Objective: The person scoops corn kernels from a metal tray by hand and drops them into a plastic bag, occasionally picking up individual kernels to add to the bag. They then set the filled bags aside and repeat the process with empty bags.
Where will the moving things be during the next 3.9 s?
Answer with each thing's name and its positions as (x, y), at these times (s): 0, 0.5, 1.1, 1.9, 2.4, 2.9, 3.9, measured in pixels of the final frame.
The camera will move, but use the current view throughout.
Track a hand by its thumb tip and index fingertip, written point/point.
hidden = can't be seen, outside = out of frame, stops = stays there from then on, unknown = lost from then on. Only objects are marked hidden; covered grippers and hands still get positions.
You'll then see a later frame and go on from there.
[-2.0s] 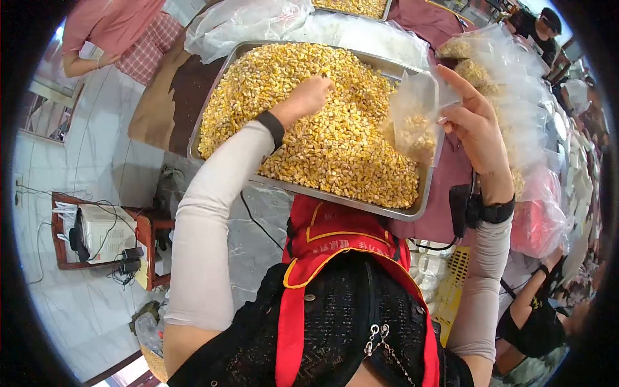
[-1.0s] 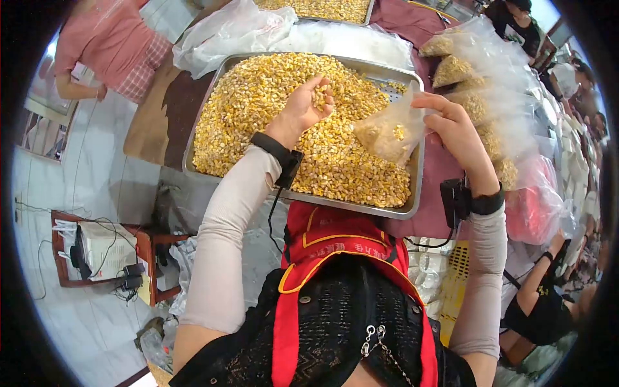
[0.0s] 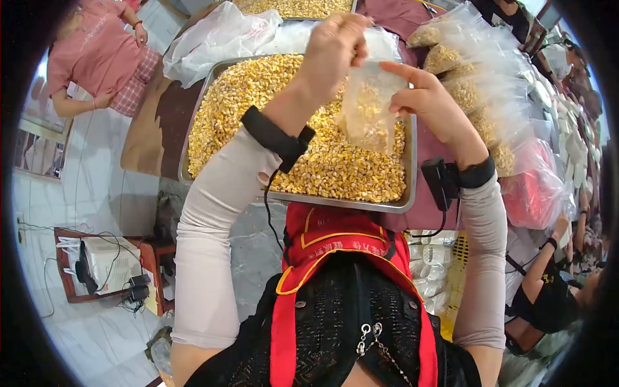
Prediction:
clear plastic bag of corn: (368, 111) (396, 109) (358, 103) (364, 106) (361, 104) (386, 97) (385, 106)
left hand: (365, 24)/(371, 31) (335, 107)/(332, 99) (288, 74)/(296, 76) (377, 30)/(377, 38) (308, 20)/(318, 34) (315, 116)/(321, 113) (313, 95)/(309, 95)
right hand: (396, 99)/(381, 70) (431, 95)/(417, 68) (385, 91)/(370, 61) (389, 99)/(369, 66) (393, 92)/(381, 62) (420, 79)/(409, 49) (413, 90)/(400, 58)

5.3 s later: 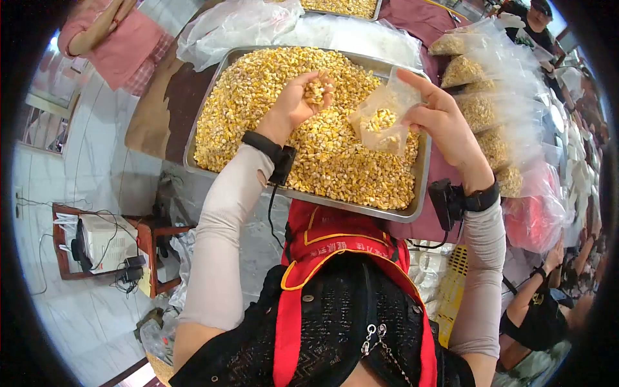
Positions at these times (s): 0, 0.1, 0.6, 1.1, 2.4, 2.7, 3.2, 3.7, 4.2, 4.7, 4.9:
clear plastic bag of corn: (383, 118) (384, 118) (394, 126) (394, 126) (391, 119) (392, 118) (393, 120) (398, 128) (397, 123) (394, 120) (392, 120)
handful of corn kernels: (316, 90) (321, 81) (413, 76) hidden hidden hidden hidden hidden hidden hidden hidden
handful of corn kernels: hidden hidden hidden hidden hidden hidden (319, 89) (419, 76) hidden hidden hidden
left hand: (316, 72)/(326, 73) (323, 61)/(331, 64) (425, 46)/(429, 57) (421, 80)/(417, 75) (335, 106)/(341, 104) (349, 112)/(347, 106) (317, 75)/(324, 80) (428, 44)/(431, 58) (427, 72)/(424, 82) (338, 89)/(337, 89) (341, 133)/(343, 117)
right hand: (409, 114)/(397, 76) (408, 115)/(396, 77) (416, 121)/(405, 85) (419, 117)/(407, 81) (429, 116)/(417, 83) (426, 120)/(414, 84) (426, 119)/(413, 85) (423, 122)/(413, 85) (429, 119)/(417, 85) stops

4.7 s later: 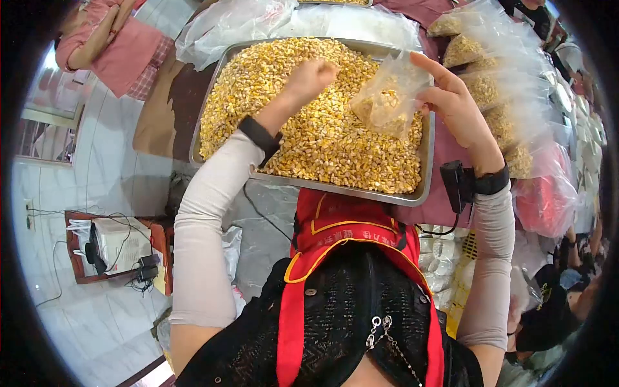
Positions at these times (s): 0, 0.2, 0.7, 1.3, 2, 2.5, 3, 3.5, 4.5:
clear plastic bag of corn: (389, 99) (387, 99) (388, 98) (396, 109) (411, 94) (407, 91) (394, 95) (383, 102) (397, 105)
handful of corn kernels: hidden hidden (311, 88) (416, 55) hidden hidden hidden hidden hidden
handful of corn kernels: hidden hidden hidden hidden hidden hidden (315, 84) (382, 40) hidden
left hand: (333, 74)/(332, 74) (341, 118)/(342, 102) (313, 68)/(319, 71) (422, 18)/(427, 27) (340, 32)/(345, 38) (352, 119)/(350, 114) (306, 65)/(321, 68) outside/(395, 11) (324, 88)/(321, 90)
right hand: (422, 94)/(410, 61) (420, 93)/(407, 60) (422, 91)/(411, 60) (418, 94)/(408, 61) (449, 74)/(434, 44) (447, 72)/(432, 42) (425, 77)/(409, 46) (404, 79)/(391, 48) (444, 95)/(430, 65)

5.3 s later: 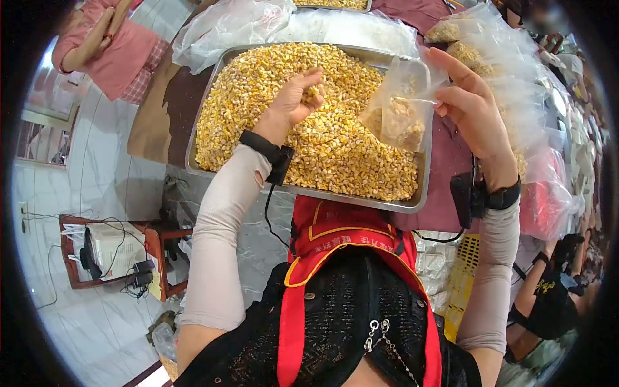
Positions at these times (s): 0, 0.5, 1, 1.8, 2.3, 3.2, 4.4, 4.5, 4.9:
clear plastic bag of corn: (399, 106) (393, 113) (400, 119) (399, 121) (401, 115) (418, 120) (398, 114) (395, 112) (381, 111)
handful of corn kernels: (311, 93) (364, 39) (406, 56) (409, 59) hidden hidden hidden hidden hidden
handful of corn kernels: hidden hidden hidden hidden hidden hidden hidden (317, 106) (318, 60)
left hand: (311, 69)/(318, 69) (367, 1)/(383, 11) (431, 61)/(426, 65) (433, 66)/(429, 67) (407, 16)/(404, 32) (323, 124)/(327, 114) (332, 102)/(331, 101) (320, 90)/(326, 95) (313, 33)/(327, 39)
right hand: (440, 91)/(428, 59) (414, 101)/(403, 65) (424, 109)/(410, 71) (428, 109)/(415, 73) (433, 111)/(422, 76) (460, 90)/(452, 44) (426, 103)/(408, 72) (424, 103)/(406, 69) (407, 87)/(397, 53)

